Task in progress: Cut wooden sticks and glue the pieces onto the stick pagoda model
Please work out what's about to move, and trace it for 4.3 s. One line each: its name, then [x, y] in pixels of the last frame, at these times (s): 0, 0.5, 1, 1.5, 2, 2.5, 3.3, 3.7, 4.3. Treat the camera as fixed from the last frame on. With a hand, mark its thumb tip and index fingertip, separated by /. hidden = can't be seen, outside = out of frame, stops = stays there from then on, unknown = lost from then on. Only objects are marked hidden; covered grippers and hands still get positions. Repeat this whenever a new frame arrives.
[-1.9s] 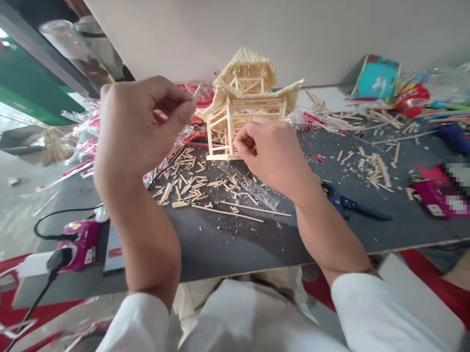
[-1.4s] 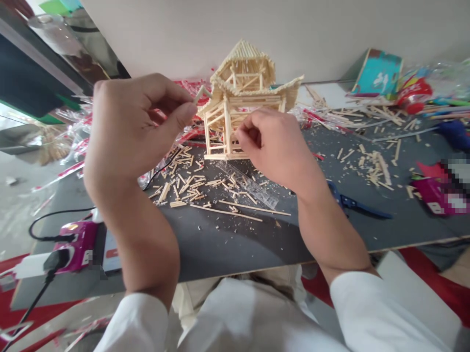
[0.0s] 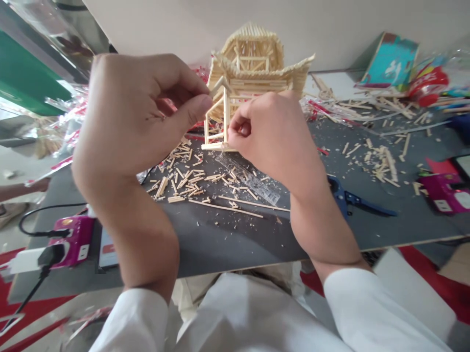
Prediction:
short wooden stick piece: [219, 85] [215, 84] [202, 77] [201, 75] [205, 82] [205, 82] [205, 82] [208, 81] [205, 80]
left hand: [203, 105]/[215, 99] [203, 104]/[207, 91] [189, 100]/[195, 88] [188, 100]/[197, 86] [195, 107]/[199, 85] [198, 99]/[202, 89] [197, 101]/[203, 97] [199, 101]/[204, 94] [197, 97]/[199, 90]
right hand: [239, 128]/[235, 141] [239, 128]/[238, 143] [241, 129]/[239, 139] [314, 75]/[327, 112] [286, 128]/[279, 134] [284, 130]/[278, 145] [319, 104]/[296, 123] [281, 134]/[274, 146] [316, 100]/[311, 112]

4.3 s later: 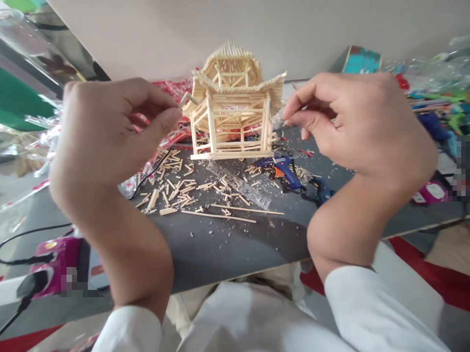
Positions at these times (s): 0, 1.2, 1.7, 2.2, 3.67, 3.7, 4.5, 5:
short wooden stick piece: [185, 100] [172, 98] [175, 98] [175, 99] [182, 104] [182, 104] [180, 103] [187, 103]
left hand: [179, 115]/[181, 108] [160, 115]/[169, 108] [164, 114]/[172, 106] [166, 117]/[173, 106] [172, 121]/[177, 117] [171, 121]/[177, 117] [173, 121]/[176, 118] [182, 122]/[185, 119]
right hand: [288, 114]/[285, 125] [212, 152]/[209, 161] [211, 160]/[206, 162] [217, 147]/[213, 156] [226, 144]/[222, 151] [226, 144]/[222, 150] [225, 137]/[220, 139] [299, 106]/[324, 139]

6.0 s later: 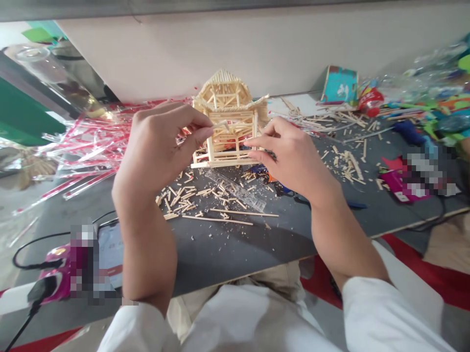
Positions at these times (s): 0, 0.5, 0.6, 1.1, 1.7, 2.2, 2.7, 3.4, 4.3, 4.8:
short wooden stick piece: [221, 126] [224, 127] [211, 119] [186, 108] [180, 110] [182, 108] [181, 109] [188, 112] [195, 113] [211, 119]
blue hot glue gun: [267, 173] [267, 173] [267, 173] [267, 173] [277, 170] [302, 126] [242, 99] [236, 116] [263, 104] [317, 94]
left hand: [210, 131]/[216, 132] [210, 131]/[215, 132] [200, 129]/[207, 126] [178, 119]/[185, 110] [170, 120]/[176, 110] [172, 118]/[178, 112] [171, 119]/[176, 112] [181, 122]/[184, 115] [184, 127]/[187, 113] [201, 130]/[212, 122]
right hand: [253, 148]/[247, 149] [229, 139]/[235, 148] [248, 142]/[253, 150] [286, 174]/[288, 162] [279, 178]/[286, 182] [302, 146]/[321, 141] [265, 121]/[271, 105] [257, 127]/[257, 111] [274, 123]/[284, 105] [312, 119]/[317, 105]

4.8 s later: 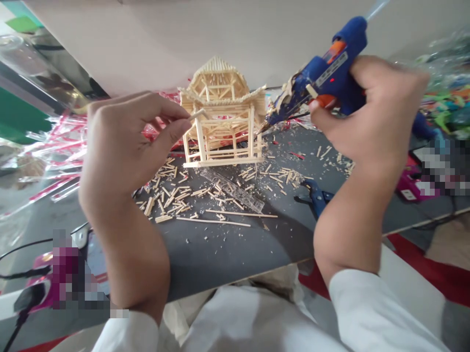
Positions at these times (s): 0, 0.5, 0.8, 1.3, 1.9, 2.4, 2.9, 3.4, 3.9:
short wooden stick piece: [198, 114] [205, 116] [207, 116] [211, 118] [196, 109] [190, 108] [193, 109] [196, 111] [234, 128]
blue hot glue gun: [325, 77] [308, 86] [308, 85] [312, 86] [260, 94] [247, 101] [248, 101] [332, 57] hidden
left hand: [187, 128]/[199, 118] [194, 127]/[203, 116] [197, 127]/[204, 116] [200, 130]/[207, 120] [187, 120]/[196, 112] [181, 118]/[187, 113] [185, 119]/[190, 115] [183, 119]/[197, 113] [222, 130]/[224, 139]
right hand: [316, 112]/[322, 95] [311, 110]/[297, 86] [315, 109]/[303, 85] [315, 114]/[304, 78] [268, 121]/[265, 97] [260, 121]/[250, 103] [256, 121]/[251, 104] [297, 101]/[312, 84] unknown

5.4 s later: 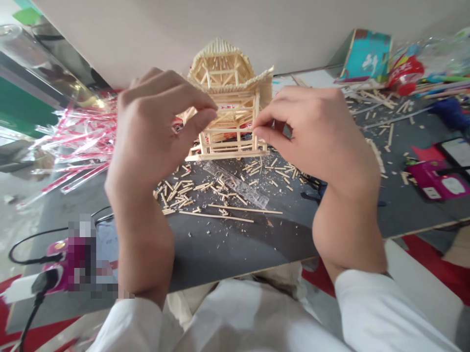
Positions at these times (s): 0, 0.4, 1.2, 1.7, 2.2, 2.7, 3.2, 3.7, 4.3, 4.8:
short wooden stick piece: [235, 119] [227, 130] [227, 134] stops
left hand: [216, 116]/[220, 115] [197, 128]/[209, 127] [205, 138]/[207, 138] [204, 137]/[208, 139] [203, 136]/[207, 138] [202, 134]/[206, 139] [198, 136]/[207, 137] [200, 138]/[202, 141] [202, 138]/[207, 137] [193, 135]/[197, 135]
right hand: [256, 127]/[251, 139] [252, 130]/[252, 141] [252, 130]/[252, 142] [250, 133]/[250, 144] [256, 133]/[252, 142] [254, 134]/[252, 144] [269, 123]/[259, 134] [254, 132]/[248, 143] [257, 131]/[249, 143] [267, 126]/[257, 130]

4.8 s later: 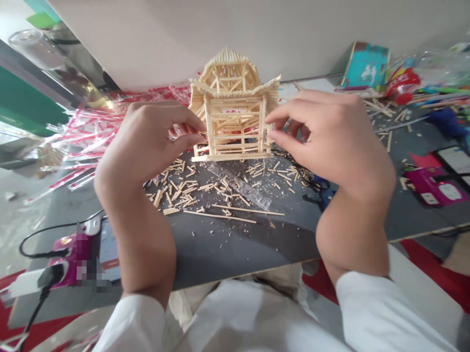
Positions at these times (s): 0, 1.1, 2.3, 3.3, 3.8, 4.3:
wooden stick pagoda model: [233, 106] [233, 106] [234, 120] [237, 130] [235, 131] [232, 127]
left hand: [204, 136]/[206, 136] [158, 129]/[166, 139] [186, 119]/[198, 130] unknown
right hand: [274, 130]/[264, 133] [288, 157]/[287, 157] [267, 169]/[273, 165] [268, 161]/[261, 142] stops

